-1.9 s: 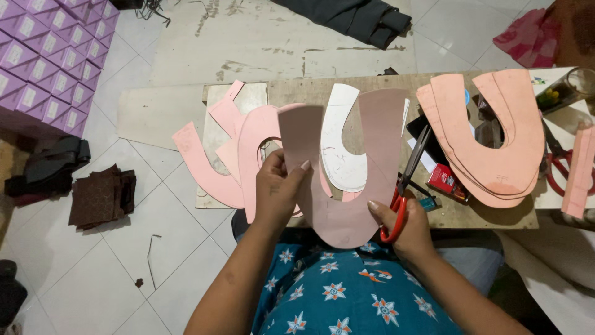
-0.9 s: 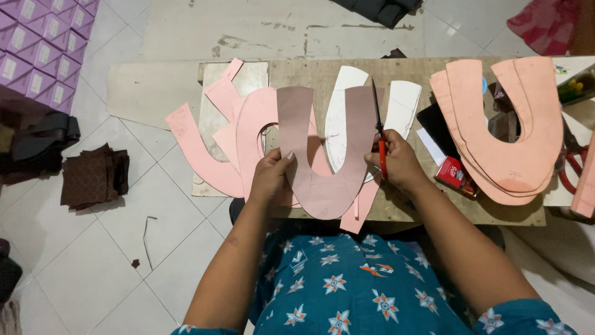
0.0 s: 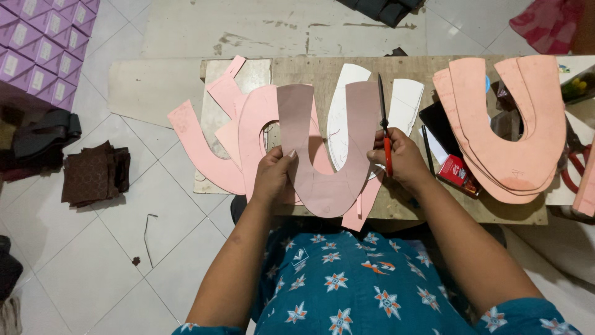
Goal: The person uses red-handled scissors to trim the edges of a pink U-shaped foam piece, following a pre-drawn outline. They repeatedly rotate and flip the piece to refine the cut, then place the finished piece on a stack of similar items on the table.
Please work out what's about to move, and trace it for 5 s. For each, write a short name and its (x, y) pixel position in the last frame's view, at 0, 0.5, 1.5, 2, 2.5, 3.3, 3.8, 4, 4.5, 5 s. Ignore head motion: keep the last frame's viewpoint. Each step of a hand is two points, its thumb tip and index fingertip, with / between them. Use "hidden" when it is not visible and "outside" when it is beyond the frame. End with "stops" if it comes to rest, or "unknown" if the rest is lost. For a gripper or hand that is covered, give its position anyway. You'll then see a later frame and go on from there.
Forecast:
red-handled scissors: (385, 128) (390, 128) (409, 115) (402, 137) (363, 177) (373, 184) (373, 183) (373, 182) (392, 158) (415, 154)
thin pale pink U-shaped piece: (327, 194) (327, 193) (378, 180) outside outside (340, 3) (337, 3) (336, 5) (342, 9) outside
left hand: (300, 138)/(306, 132) (299, 139)/(306, 134) (320, 126)/(283, 70) (284, 137)/(271, 106) (308, 147)/(309, 127) (325, 162)/(327, 137) (326, 163)/(328, 140) (325, 163)/(327, 142) (291, 135)/(297, 126) (273, 127)/(272, 104)
right hand: (350, 142)/(358, 122) (355, 142)/(362, 121) (388, 146)/(392, 122) (395, 167)/(415, 142) (357, 200)/(349, 181) (368, 202)/(364, 198) (369, 202)/(366, 196) (371, 202)/(367, 195) (389, 174)/(376, 175) (412, 164)/(392, 158)

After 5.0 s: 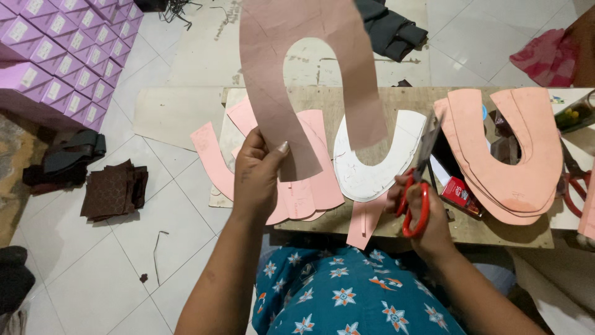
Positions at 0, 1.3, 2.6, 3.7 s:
red-handled scissors: (417, 175) (430, 161) (421, 166) (416, 170)
thin pale pink U-shaped piece: (299, 17) (340, 57) (334, 70) (332, 86)
left hand: (284, 145)/(284, 125) (297, 170)/(302, 150) (296, 177)/(301, 163) (297, 184)/(301, 170)
right hand: (414, 184)/(396, 179) (400, 187)/(406, 167) (392, 193)/(400, 174) (389, 198)/(396, 179)

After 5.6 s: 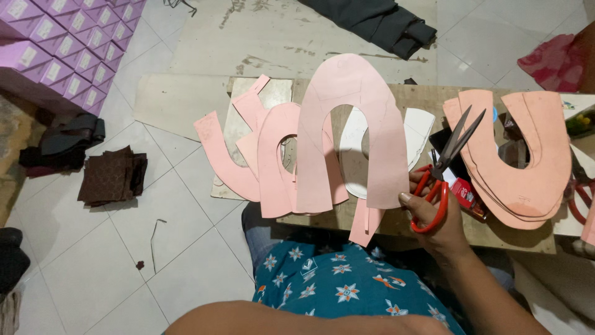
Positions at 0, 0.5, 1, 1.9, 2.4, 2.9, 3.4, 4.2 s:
red-handled scissors: (438, 171) (440, 173) (432, 165) (383, 180) (382, 180) (383, 158) (381, 158) (389, 152)
thin pale pink U-shaped piece: (346, 82) (320, 94) (249, 106) (305, 152) (307, 151) (312, 152) (310, 155) (292, 145)
right hand: (406, 197)/(408, 176) (408, 210)/(408, 184) (405, 189)/(412, 175) (377, 198)/(392, 184) (378, 199)/(394, 181) (376, 178)/(390, 165) (369, 173)/(388, 160) (370, 164)/(393, 153)

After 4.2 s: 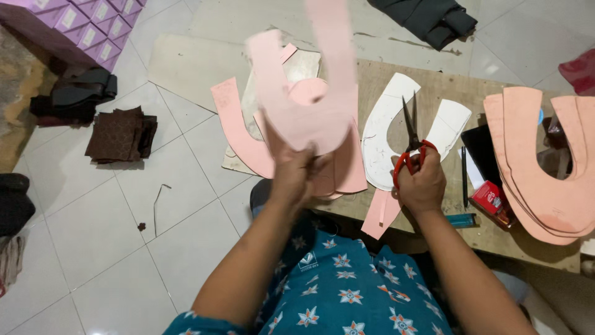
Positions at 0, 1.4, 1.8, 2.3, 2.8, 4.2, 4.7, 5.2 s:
red-handled scissors: (414, 145) (406, 149) (395, 160) (430, 162) (417, 166) (382, 187) stops
thin pale pink U-shaped piece: (311, 126) (177, 176) (301, 188) (335, 174) (347, 200) (479, 182) stops
plain pink U-shaped foam piece: (307, 89) (202, 49) (313, 84) (381, 107) (353, 96) (559, 97) stops
pink U-shaped piece with red print: hidden (319, 178) (319, 178) (319, 178) (319, 178) (319, 178) (291, 177) (283, 170)
curved pink piece with scribbled end: (238, 138) (238, 138) (238, 138) (238, 138) (238, 138) (231, 121) (233, 123) (235, 115)
left hand: (311, 146)/(311, 134) (195, 194)/(186, 182) (291, 212)/(290, 194) (315, 199)/(327, 196) (315, 190)/(324, 191) (263, 143)/(242, 129) (289, 160)/(248, 133) (280, 143)/(243, 132)
right hand: (392, 156)/(418, 148) (385, 166)/(407, 156) (378, 173)/(376, 174) (397, 180)/(400, 172) (391, 178)/(396, 178) (386, 201)/(396, 180) (387, 201)/(400, 182) (383, 199)/(397, 176)

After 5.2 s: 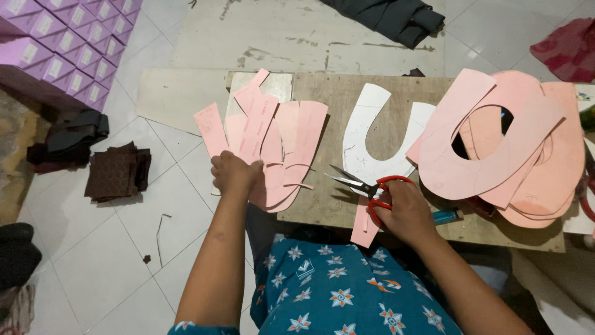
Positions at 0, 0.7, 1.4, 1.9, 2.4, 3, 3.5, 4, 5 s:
red-handled scissors: (371, 191) (373, 191) (367, 195) (368, 192) (411, 163) (504, 89) (402, 161) (396, 164) (434, 152)
pink U-shaped piece with red print: (272, 186) (273, 178) (311, 149) (316, 149) (365, 147) (401, 126) (322, 68) (331, 78) (240, 119)
curved pink piece with scribbled end: (217, 144) hidden hidden hidden (249, 143) stops
left hand: (266, 162)/(229, 156) (249, 122)/(245, 126) (268, 116)/(269, 102) (268, 117)/(269, 107) (307, 151)/(305, 145) (318, 158)/(321, 150) (281, 137)/(288, 133) (287, 142)/(293, 137) (240, 134)/(236, 127)
right hand: (370, 202)/(380, 180) (372, 202)/(380, 179) (371, 204)/(379, 177) (372, 203)/(379, 178) (380, 185)/(390, 168) (439, 118)/(457, 97) (380, 176)/(391, 160) (375, 184)/(385, 170) (405, 163)/(420, 153)

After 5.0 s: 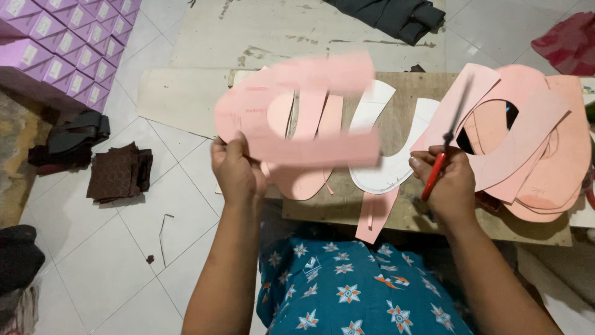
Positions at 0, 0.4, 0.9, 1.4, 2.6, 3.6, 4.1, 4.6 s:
red-handled scissors: (445, 144) (394, 159) (383, 155) (375, 152) (390, 155) stops
thin pale pink U-shaped piece: (482, 169) (482, 169) (482, 169) (482, 169) (460, 168) (363, 167) (369, 172) (369, 178)
pink U-shaped piece with red print: (244, 116) (339, 181) (342, 190) (339, 188) (323, 184) (357, 196) (359, 210) (357, 215)
left hand: (244, 132)/(240, 124) (340, 190)/(340, 180) (331, 172)/(335, 169) (321, 167)/(324, 161) (296, 176)/(301, 164) (332, 191)/(328, 175) (321, 187)/(335, 178) (322, 196)/(340, 180)
right hand: (409, 158)/(424, 149) (363, 175)/(374, 163) (359, 174)/(379, 159) (355, 176)/(377, 163) (445, 187)/(429, 194) (389, 214)/(380, 192) (397, 197)/(386, 192) (397, 203)/(387, 200)

